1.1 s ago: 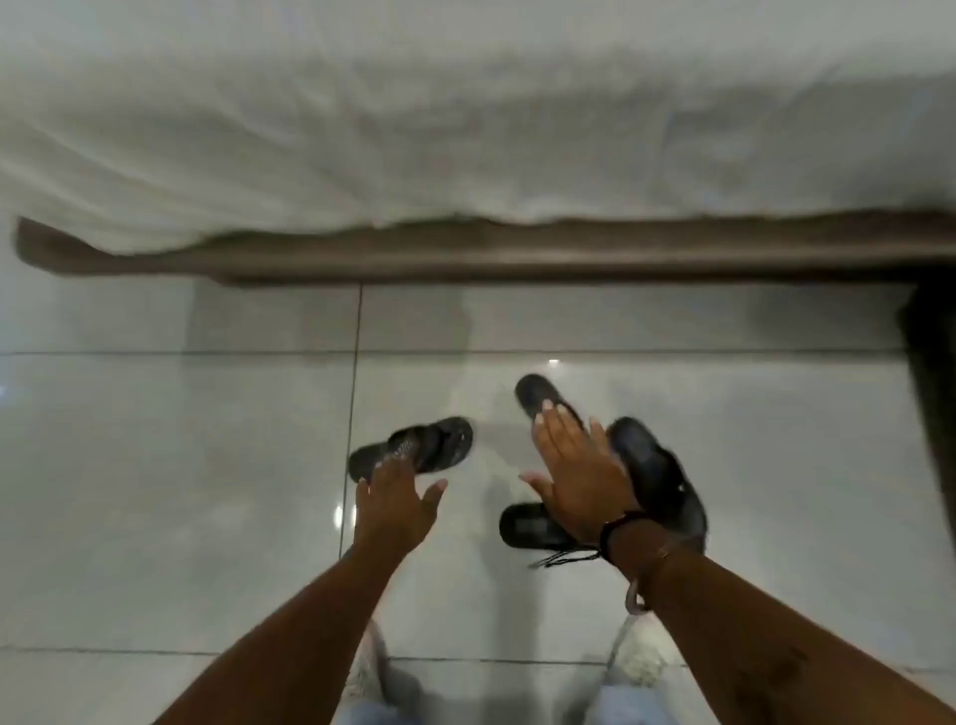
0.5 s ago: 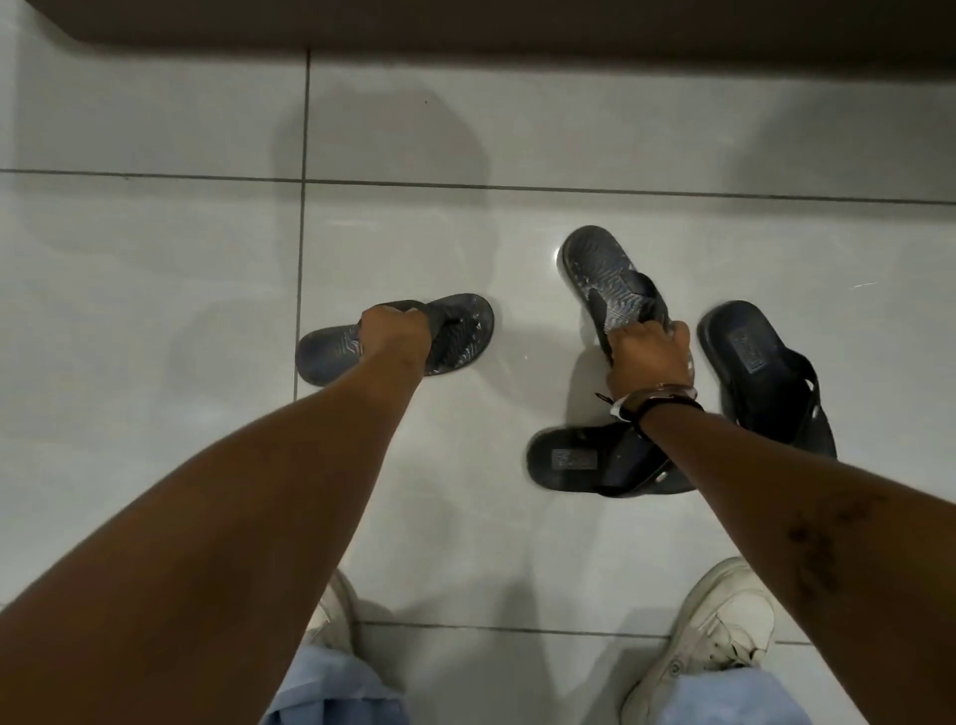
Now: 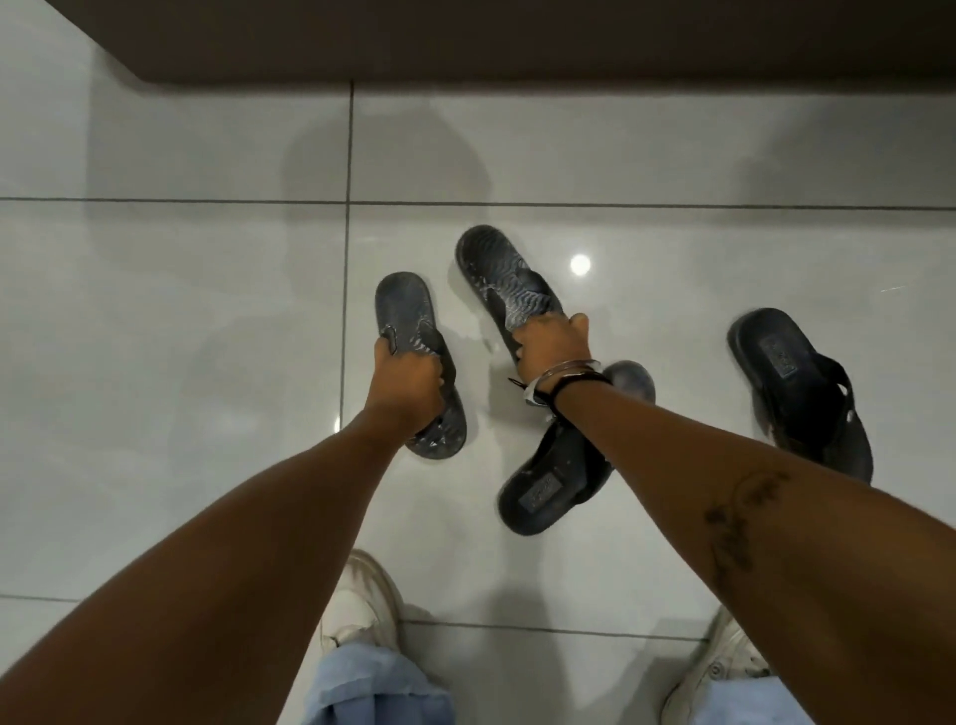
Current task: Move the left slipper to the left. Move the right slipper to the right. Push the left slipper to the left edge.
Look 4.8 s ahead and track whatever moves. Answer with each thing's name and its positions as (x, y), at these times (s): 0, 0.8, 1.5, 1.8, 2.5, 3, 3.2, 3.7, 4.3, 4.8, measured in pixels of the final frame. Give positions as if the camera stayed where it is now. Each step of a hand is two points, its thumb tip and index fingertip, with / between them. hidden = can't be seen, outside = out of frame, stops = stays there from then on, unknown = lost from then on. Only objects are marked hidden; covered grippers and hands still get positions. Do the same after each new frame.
gray patterned flip-flop: (420, 365) (401, 371) (410, 371) (410, 371) (410, 371) (405, 365) (412, 368) (313, 306) (318, 294) (314, 294)
gray patterned flip-flop: (517, 305) (485, 377) (495, 379) (495, 379) (495, 379) (488, 379) (486, 382) (380, 304) (383, 293) (382, 293)
black flip-flop with heel logo: (574, 451) (574, 451) (573, 453) (671, 459) (727, 403) (707, 400) stops
black flip-flop with heel logo: (802, 401) (802, 401) (807, 398) (816, 375) (826, 396) (797, 397) (797, 397) (797, 397) (797, 397) (812, 395)
left hand: (440, 382)/(430, 369) (416, 397)/(408, 392) (578, 430)/(557, 437) (692, 430)/(675, 444) (739, 436)/(736, 421) (468, 380)/(452, 394) (454, 381)/(452, 383) (349, 284)/(337, 295) (356, 290)/(338, 283) (601, 357)/(558, 301)
right hand: (529, 350)/(519, 349) (459, 402)/(460, 392) (800, 463)/(789, 450) (824, 425)/(809, 428) (767, 420)/(761, 400) (552, 398)/(579, 349) (547, 406)/(577, 354) (524, 410)/(566, 354) (523, 412)/(570, 359) (743, 408)/(761, 415)

